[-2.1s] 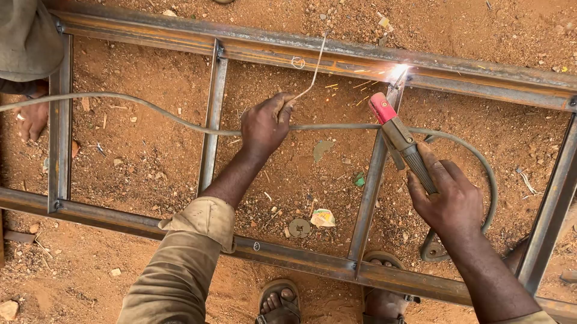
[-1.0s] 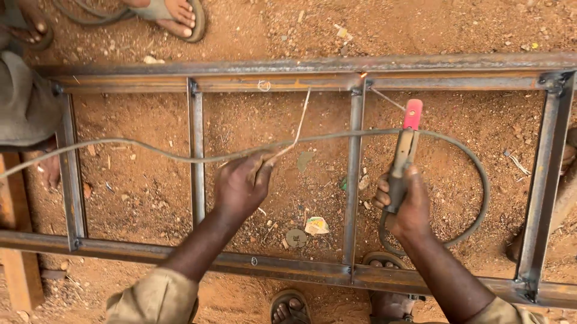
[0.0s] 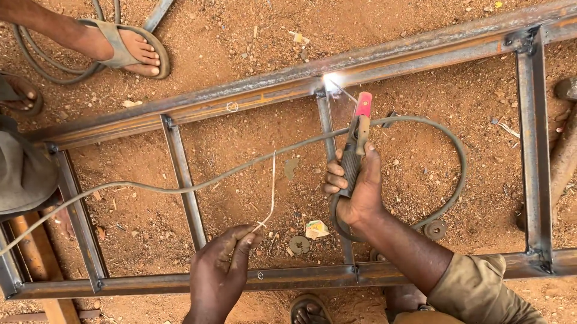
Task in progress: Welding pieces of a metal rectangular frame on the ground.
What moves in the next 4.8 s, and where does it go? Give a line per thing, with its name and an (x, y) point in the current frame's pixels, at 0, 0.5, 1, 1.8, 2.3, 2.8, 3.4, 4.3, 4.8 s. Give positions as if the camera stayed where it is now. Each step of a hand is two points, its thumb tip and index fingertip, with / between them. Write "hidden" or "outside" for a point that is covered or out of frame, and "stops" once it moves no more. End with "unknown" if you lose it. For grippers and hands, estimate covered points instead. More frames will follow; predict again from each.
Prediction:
red-tipped electrode holder with cable: (356, 141) (355, 142) (350, 142) (353, 132) (357, 130) (359, 128) (342, 132) (310, 127) (308, 130)
bent welding rod: (272, 203) (271, 205) (273, 205) (275, 203) (279, 201) (273, 202) (257, 200) (249, 199) (245, 206)
left hand: (249, 240)/(252, 231) (248, 242)/(253, 234) (252, 241)/(255, 234) (253, 237)/(258, 231) (256, 236)/(261, 229) (251, 237)/(256, 231) (234, 241)/(240, 232) (226, 241)/(230, 230) (225, 249)/(225, 238)
right hand: (372, 143)/(343, 157) (383, 139)/(343, 154) (380, 137)/(338, 155) (351, 144)/(344, 155) (348, 147)/(349, 152) (357, 144)/(358, 153) (347, 175)/(353, 137) (321, 163)/(325, 130) (320, 165)/(318, 135)

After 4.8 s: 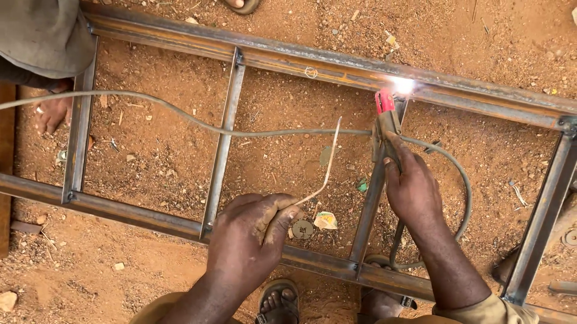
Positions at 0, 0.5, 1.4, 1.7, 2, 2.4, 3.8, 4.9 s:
red-tipped electrode holder with cable: (389, 128) (387, 125) (412, 136) (489, 181) (465, 240) (442, 296) (416, 298) (413, 297)
bent welding rod: (326, 178) (318, 183) (342, 213) (351, 247) (349, 203) (378, 255) (336, 230) (330, 231)
left hand: (292, 213)/(292, 202) (284, 216)/(288, 209) (303, 239)/(304, 227) (299, 257)/(303, 244) (311, 216)/(312, 214) (331, 271)/(338, 259) (300, 245)/(300, 240) (294, 248)/(295, 240)
right hand: (388, 165)/(395, 137) (386, 156)/(393, 130) (414, 153)/(426, 125) (486, 219)/(508, 190) (554, 323)/(560, 295) outside outside/(440, 312) outside/(444, 311)

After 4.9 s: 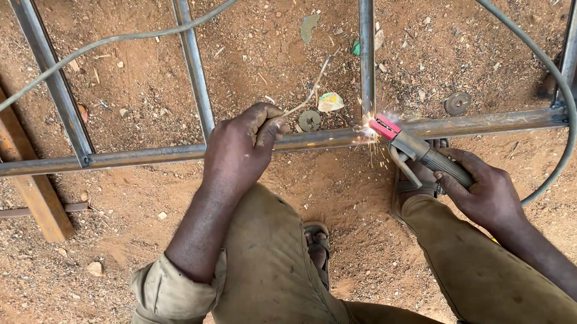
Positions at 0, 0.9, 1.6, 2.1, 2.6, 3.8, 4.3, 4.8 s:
red-tipped electrode holder with cable: (415, 148) (399, 160) (389, 175) (393, 160) (394, 158) (397, 158) (398, 158) (398, 166)
bent welding rod: (310, 95) (320, 94) (306, 109) (303, 106) (303, 104) stops
left hand: (279, 124)/(278, 117) (284, 125)/(293, 109) (274, 130)/(281, 121) (272, 128)/(277, 115) (272, 125)/(278, 117) (267, 125)/(274, 116) (268, 130)/(275, 116) (265, 131)/(271, 118)
right hand: (442, 177)/(447, 150) (426, 187)/(423, 157) (428, 203)/(412, 176) (426, 200)/(413, 172) (425, 198)/(413, 168) (424, 198)/(420, 169) (423, 199)/(426, 169) (436, 206)/(422, 177)

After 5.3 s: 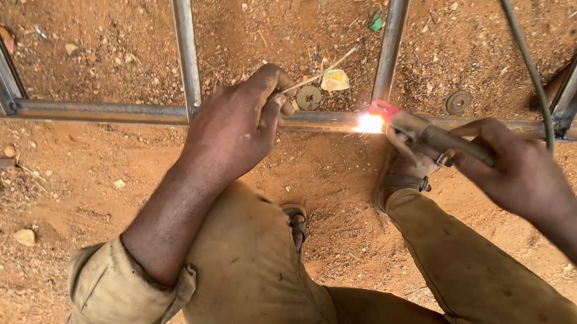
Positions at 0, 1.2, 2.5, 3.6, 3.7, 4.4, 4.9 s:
red-tipped electrode holder with cable: (424, 133) (424, 100) (467, 114) (437, 164) (438, 163) (554, 206) (527, 208)
bent welding rod: (320, 75) (287, 72) (299, 62) (343, 82) (348, 80) (410, 50) outside
left hand: (274, 101)/(281, 88) (246, 110)/(246, 92) (252, 103)/(257, 83) (302, 109)/(309, 112) (308, 106)/(314, 108) (370, 80)/(373, 86) (332, 37)/(330, 35)
right hand: (454, 159)/(467, 140) (454, 105)/(445, 89) (497, 142)/(488, 114) (449, 201)/(455, 167) (443, 196)/(452, 159) (517, 235)/(509, 205) (485, 213)/(497, 216)

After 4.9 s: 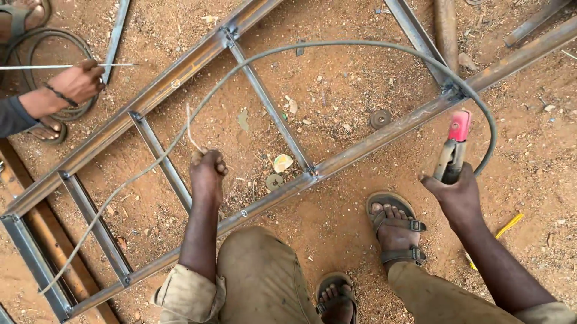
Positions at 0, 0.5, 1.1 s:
red-tipped electrode holder with cable: (453, 151) (442, 167) (434, 159)
bent welding rod: (189, 131) (136, 208) (173, 214)
straight welding rod: (63, 67) (63, 67) (189, 197)
left hand: (215, 152)/(213, 152) (148, 188)/(152, 182) (201, 202)/(201, 197)
right hand: (421, 177)/(445, 172) (424, 194)/(446, 191) (417, 187)/(434, 184)

